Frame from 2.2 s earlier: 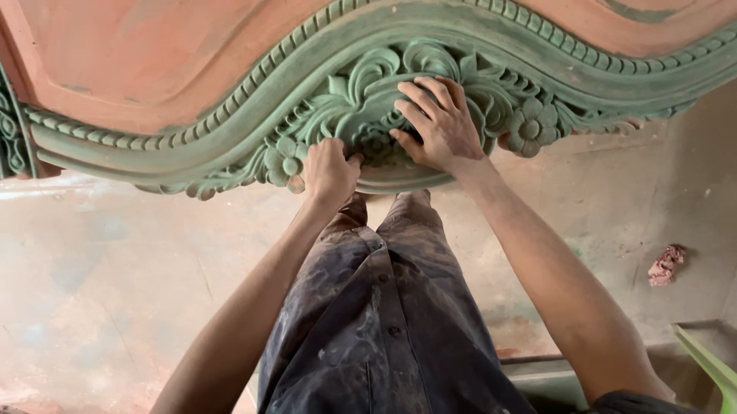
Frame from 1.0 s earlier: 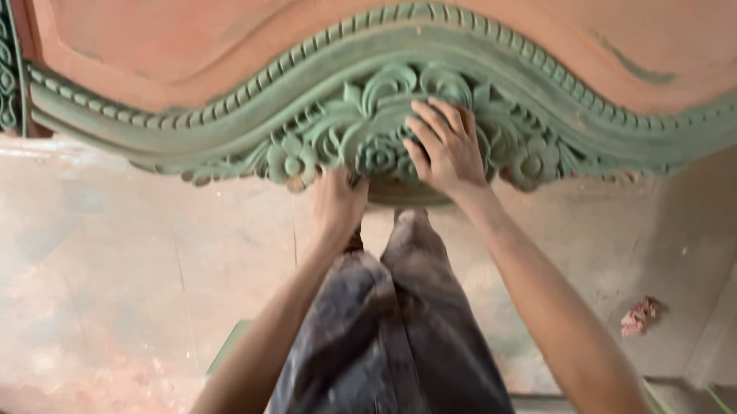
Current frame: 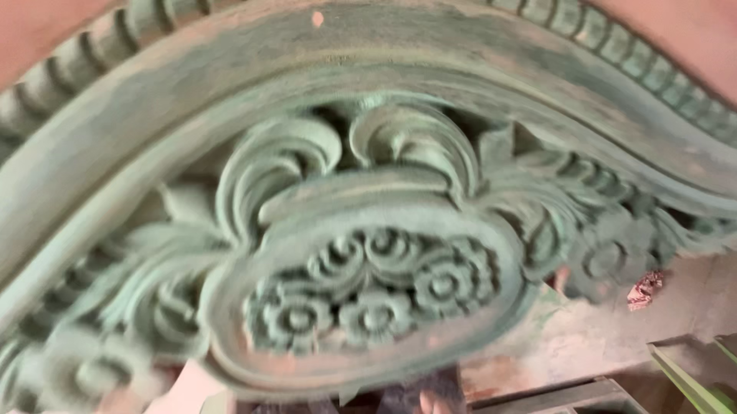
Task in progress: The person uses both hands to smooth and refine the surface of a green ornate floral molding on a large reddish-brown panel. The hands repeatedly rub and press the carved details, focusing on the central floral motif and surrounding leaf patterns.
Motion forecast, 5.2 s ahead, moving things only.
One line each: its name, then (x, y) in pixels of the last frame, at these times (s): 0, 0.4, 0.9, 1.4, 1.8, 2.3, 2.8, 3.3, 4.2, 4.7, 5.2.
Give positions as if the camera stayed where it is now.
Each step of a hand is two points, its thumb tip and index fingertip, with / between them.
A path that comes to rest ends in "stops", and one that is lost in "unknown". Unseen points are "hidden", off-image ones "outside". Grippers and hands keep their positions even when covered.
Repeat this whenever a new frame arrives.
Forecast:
small folded gray-green sandpaper piece: hidden (501, 334) (469, 292) (473, 296) (462, 303) (456, 304) (473, 290) (449, 284) (407, 269) (388, 327) hidden
left hand: (415, 401)/(409, 386) (415, 394)/(418, 356) (398, 326)/(390, 281) (389, 341)/(390, 291) (397, 337)/(395, 291) (401, 343)/(399, 294) (394, 366)/(387, 313) (378, 392)/(360, 343) (378, 405)/(357, 355) (343, 387)/(351, 359) (354, 319)/(343, 329)
right hand: (437, 338)/(434, 330) (476, 322)/(472, 324) (460, 292)/(461, 315) (453, 291)/(461, 319) (448, 294)/(458, 326) (442, 298)/(450, 330) (453, 280)/(467, 295) (426, 282)/(445, 298) (387, 282)/(408, 301) (375, 336)/(383, 331) (424, 332)/(436, 340)

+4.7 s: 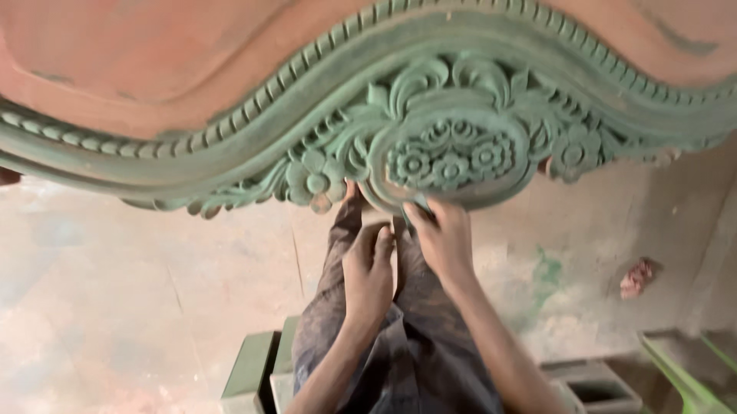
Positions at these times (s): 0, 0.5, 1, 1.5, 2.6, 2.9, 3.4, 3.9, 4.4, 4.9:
small folded gray-green sandpaper piece: (420, 204) hidden hidden hidden hidden hidden hidden (382, 165) (412, 152) hidden
left hand: (391, 228)/(395, 221) (400, 192)/(391, 202) (392, 175)/(383, 184) (381, 175)/(370, 161) (363, 165)/(364, 155) (350, 161)/(356, 154) (357, 152)/(377, 141) (379, 194)/(384, 154) (385, 197)/(387, 170) (371, 193)/(372, 168)
right hand: (411, 206)/(417, 209) (443, 201)/(451, 215) (454, 127)/(468, 139) (440, 116)/(452, 124) (432, 167)/(447, 151) (404, 165)/(425, 148) (411, 159)/(431, 143) (382, 177)/(384, 169) (417, 158)/(416, 148) (413, 150)/(399, 143)

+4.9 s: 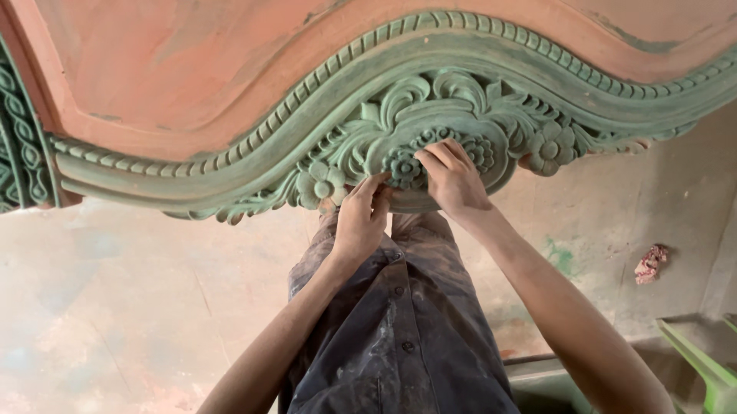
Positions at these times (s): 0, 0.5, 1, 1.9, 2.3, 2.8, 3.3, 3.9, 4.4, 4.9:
left hand: (384, 193)/(386, 172) (381, 179)/(377, 163) (388, 196)/(373, 172) (388, 187)/(368, 167) (387, 185)/(367, 168) (386, 185)/(368, 168) (388, 186)/(367, 169) (385, 185)/(365, 172) stops
right hand: (423, 160)/(411, 152) (420, 159)/(404, 146) (406, 145)/(391, 140) (407, 142)/(386, 141) (415, 140)/(392, 140) (413, 140)/(393, 143) (407, 145)/(387, 149) (393, 166)/(391, 163) (391, 143)/(393, 139) (376, 166)/(374, 168)

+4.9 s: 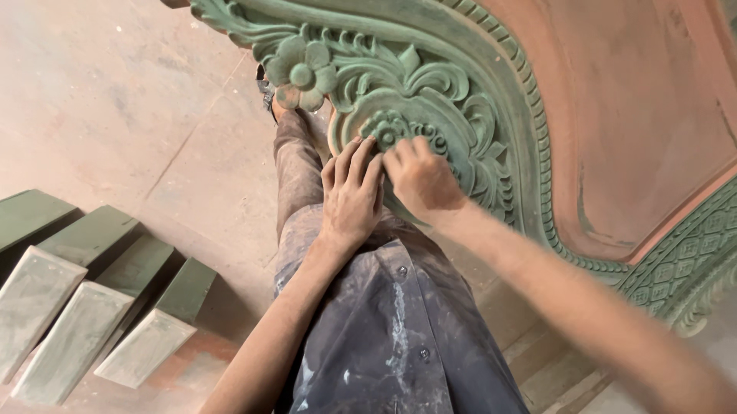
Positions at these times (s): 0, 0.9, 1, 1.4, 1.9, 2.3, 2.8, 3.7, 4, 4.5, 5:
left hand: (380, 178)/(379, 153) (378, 186)/(383, 159) (377, 186)/(384, 157) (380, 185)/(386, 159) (380, 184)/(386, 158) (379, 183)/(385, 158) (377, 178)/(383, 153) (384, 137)/(378, 134) (391, 132)/(378, 128) (383, 132)/(379, 128) (386, 124)/(382, 120)
right hand: (399, 158)/(399, 159) (402, 140)/(403, 137) (405, 143)/(405, 139) (402, 136)/(402, 133) (409, 136)/(408, 131) (407, 143)/(410, 142) (410, 132)/(415, 134) (413, 178)/(414, 160) (430, 170)/(431, 156) (429, 167)/(429, 158) (424, 167)/(426, 153)

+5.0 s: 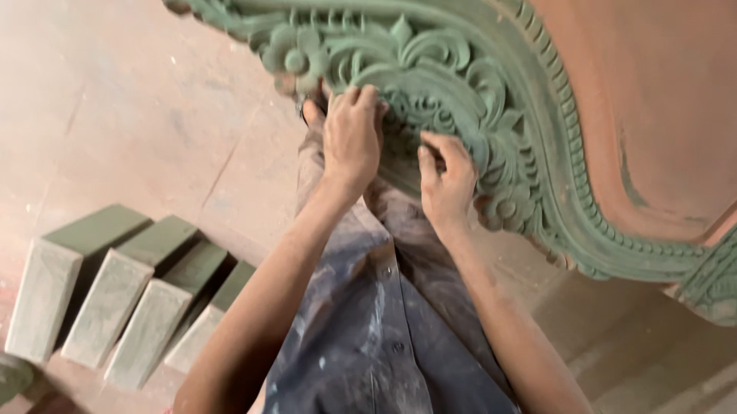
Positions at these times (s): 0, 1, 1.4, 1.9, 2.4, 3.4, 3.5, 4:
small folded gray-green sandpaper piece: hidden hidden (398, 154) (382, 152) (375, 145) hidden hidden hidden
left hand: (378, 108)/(373, 104) (391, 135)/(393, 123) (393, 154)/(395, 153) (376, 154)/(372, 141) (371, 146)/(374, 141) (348, 132)/(347, 122) stops
right hand: (424, 149)/(425, 134) (422, 151)/(421, 137) (401, 160)/(405, 140) (388, 164)/(386, 140) (382, 171)/(378, 142) (385, 140)/(386, 122) (385, 138)/(383, 125) (390, 140)/(381, 129)

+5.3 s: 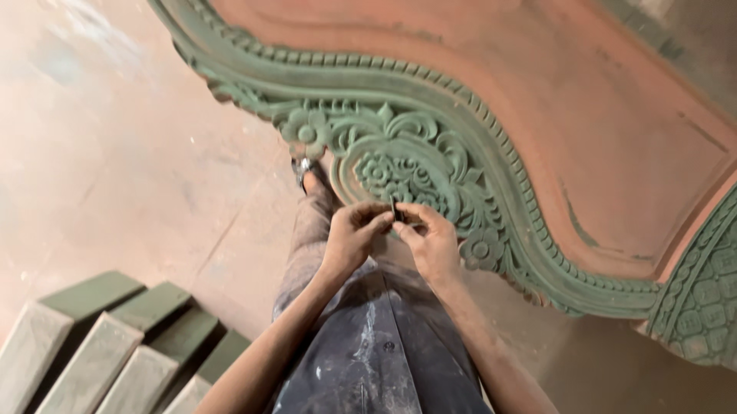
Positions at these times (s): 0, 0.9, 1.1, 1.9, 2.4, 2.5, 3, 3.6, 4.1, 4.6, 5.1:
small folded gray-green sandpaper piece: (395, 209) (382, 225) (376, 222) (381, 198) (384, 184) (378, 187) (355, 197) (376, 201) (394, 204) (390, 206) (411, 208)
left hand: (389, 217)/(393, 211) (382, 230)/(385, 230) (378, 228)/(383, 229) (353, 197)/(361, 201) (341, 204)/(351, 203) (343, 204)/(353, 201) (341, 202)/(350, 199) (343, 202)/(346, 192) (357, 226)/(371, 188) (364, 226)/(370, 191) (363, 227)/(369, 192)
right hand: (396, 225)/(398, 207) (384, 248)/(395, 223) (388, 245)/(392, 217) (399, 196)/(395, 181) (392, 188)/(386, 181) (389, 188)/(383, 176) (365, 205)/(359, 185) (373, 202)/(368, 190) (400, 217)/(395, 201) (398, 216)/(392, 202) (416, 222)/(409, 208)

